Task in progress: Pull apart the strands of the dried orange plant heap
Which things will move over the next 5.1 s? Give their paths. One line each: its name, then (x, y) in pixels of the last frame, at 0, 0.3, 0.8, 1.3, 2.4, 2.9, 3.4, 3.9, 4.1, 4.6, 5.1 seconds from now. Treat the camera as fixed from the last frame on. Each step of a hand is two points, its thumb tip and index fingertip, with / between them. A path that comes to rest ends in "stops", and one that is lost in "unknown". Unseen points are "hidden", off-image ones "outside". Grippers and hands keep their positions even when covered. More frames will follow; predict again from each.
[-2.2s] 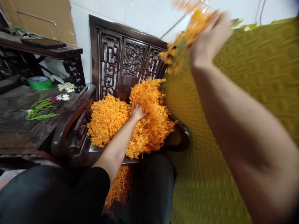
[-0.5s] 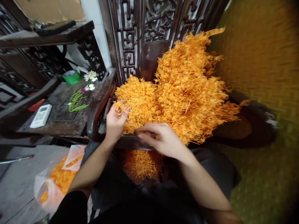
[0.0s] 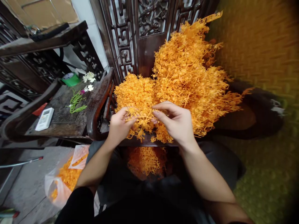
dried orange plant sprig: (142, 118) (139, 120) (134, 133) (133, 138) (125, 131) (124, 129) (121, 131) stops
left hand: (138, 117)/(137, 112) (140, 122)/(141, 115) (143, 139)/(140, 138) (134, 138)/(127, 144) (127, 133)/(121, 140) (124, 127)/(120, 137) (121, 125)/(118, 134) (118, 120)/(119, 128) (116, 119)/(117, 127) (113, 116)/(115, 123) (113, 118)/(118, 123)
right hand: (152, 112)/(151, 109) (150, 112)/(151, 109) (136, 129)/(132, 121) (151, 108)/(156, 115) (122, 114)/(124, 114) (129, 100)/(128, 90) (137, 85)/(139, 87) (131, 96)/(131, 98) (140, 88)/(139, 83) (132, 96)/(131, 86) (133, 102)/(138, 99)

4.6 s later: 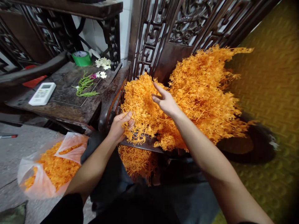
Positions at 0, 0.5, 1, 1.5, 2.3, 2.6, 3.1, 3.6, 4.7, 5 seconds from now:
dried orange plant sprig: (139, 126) (139, 127) (137, 123) (136, 122) (133, 124) (135, 127) (141, 127) (138, 125) stops
left hand: (133, 112)/(130, 119) (134, 114)/(133, 120) (133, 110)/(132, 116) (141, 118)/(130, 112) (137, 112)/(129, 110) (138, 114)/(129, 112) (144, 118)/(137, 118) (139, 114)/(133, 116) (138, 115)/(132, 116) (138, 112)/(132, 114)
right hand: (151, 96)/(151, 86) (154, 103)/(158, 101) (152, 104)/(154, 100) (141, 116)/(144, 117) (146, 102)/(141, 97) (142, 117)/(139, 120) (144, 124)/(143, 109) (141, 113)/(142, 109) (153, 99)/(154, 96) (148, 94)/(148, 89)

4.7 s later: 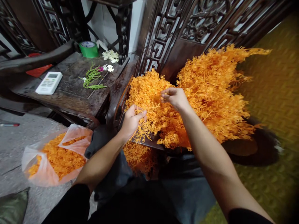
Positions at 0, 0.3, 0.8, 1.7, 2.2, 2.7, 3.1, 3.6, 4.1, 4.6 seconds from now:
dried orange plant sprig: (145, 121) (146, 123) (149, 127) (159, 118) (167, 110) (183, 93) (205, 88) (200, 105) (190, 122) (196, 119)
left hand: (147, 111)/(140, 111) (147, 108)/(140, 110) (150, 108)/(146, 111) (141, 106)/(139, 106) (152, 103)/(149, 98) (160, 92)/(159, 84) (170, 91)/(169, 87) (160, 94)/(161, 95) (185, 106)/(190, 105) (196, 121)/(197, 121)
right hand: (161, 96)/(162, 94) (155, 91)/(156, 86) (153, 104)/(153, 98) (192, 93)/(191, 90) (204, 80)/(202, 77) (201, 64)/(198, 65) (259, 47)/(251, 51) (275, 69)/(280, 59) (195, 112)/(194, 106) (199, 111)/(203, 107)

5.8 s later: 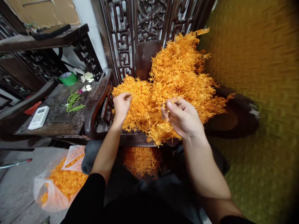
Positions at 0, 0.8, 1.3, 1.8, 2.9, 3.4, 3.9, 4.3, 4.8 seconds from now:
dried orange plant sprig: (164, 121) (167, 116) (160, 121) (162, 114) (159, 126) (170, 118) (169, 117) (187, 116) (171, 116)
left hand: (132, 98)/(133, 96) (164, 119)/(161, 105) (156, 115)/(159, 103) (157, 113)/(157, 106) (155, 114)/(152, 111) (157, 118)/(152, 114) (153, 110)/(155, 109) (129, 97)/(129, 98) (145, 100)/(145, 95)
right hand: (166, 104)/(169, 106) (181, 95)/(182, 98) (150, 129)/(152, 99) (171, 104)/(166, 107) (150, 118)/(159, 116) (155, 111)/(156, 111) (156, 112)/(156, 113) (175, 107)/(177, 109) (165, 104)/(167, 106)

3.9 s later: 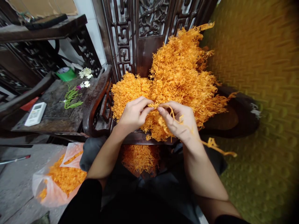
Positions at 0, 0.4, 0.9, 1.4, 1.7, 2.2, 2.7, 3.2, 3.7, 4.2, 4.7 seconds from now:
dried orange plant sprig: (169, 115) (188, 114) (171, 114) (169, 119) (171, 122) (166, 122) (163, 123) (167, 122) (170, 122) (173, 118) (177, 113)
left hand: (153, 107)/(155, 106) (129, 94)/(129, 95) (145, 97)/(145, 92) (157, 116)/(160, 115) (157, 117)/(157, 112) (156, 107)/(154, 108) (140, 97)/(140, 98) (132, 83)/(133, 87) (163, 107)/(165, 106) (131, 92)/(133, 89) (165, 107)/(165, 110)
right hand: (156, 110)/(157, 111) (176, 105)/(178, 107) (165, 101)/(168, 103) (164, 109)/(164, 111) (157, 121)/(161, 124) (151, 119)/(165, 125) (151, 121)/(162, 125) (155, 118)/(162, 125) (156, 122)/(167, 129) (166, 109)/(166, 115) (172, 97)/(175, 104)

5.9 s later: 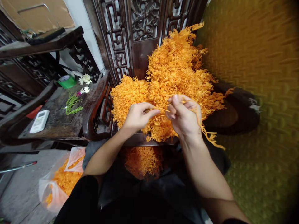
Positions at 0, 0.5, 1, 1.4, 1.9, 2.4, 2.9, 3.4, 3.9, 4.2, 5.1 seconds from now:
dried orange plant sprig: (173, 115) (178, 117) (170, 118) (172, 124) (205, 121) (181, 126) (183, 121) (180, 117) (174, 124) (170, 121) (165, 119)
left hand: (159, 110)/(156, 111) (131, 93)/(131, 91) (169, 115)/(168, 108) (167, 120)/(174, 113) (134, 102)/(138, 103) (142, 97)/(142, 88) (167, 126)/(157, 105) (173, 129)/(169, 127) (155, 123)/(154, 114) (153, 122)/(153, 112) (147, 113)/(151, 116)
right hand: (175, 93)/(173, 101) (190, 85)/(187, 94) (196, 82)/(187, 94) (194, 91)/(192, 97) (233, 89)/(236, 96) (213, 93)/(209, 97) (227, 93)/(209, 91) (236, 90)/(207, 86) (159, 125)/(158, 119) (156, 121)/(155, 116) (159, 111)/(156, 112)

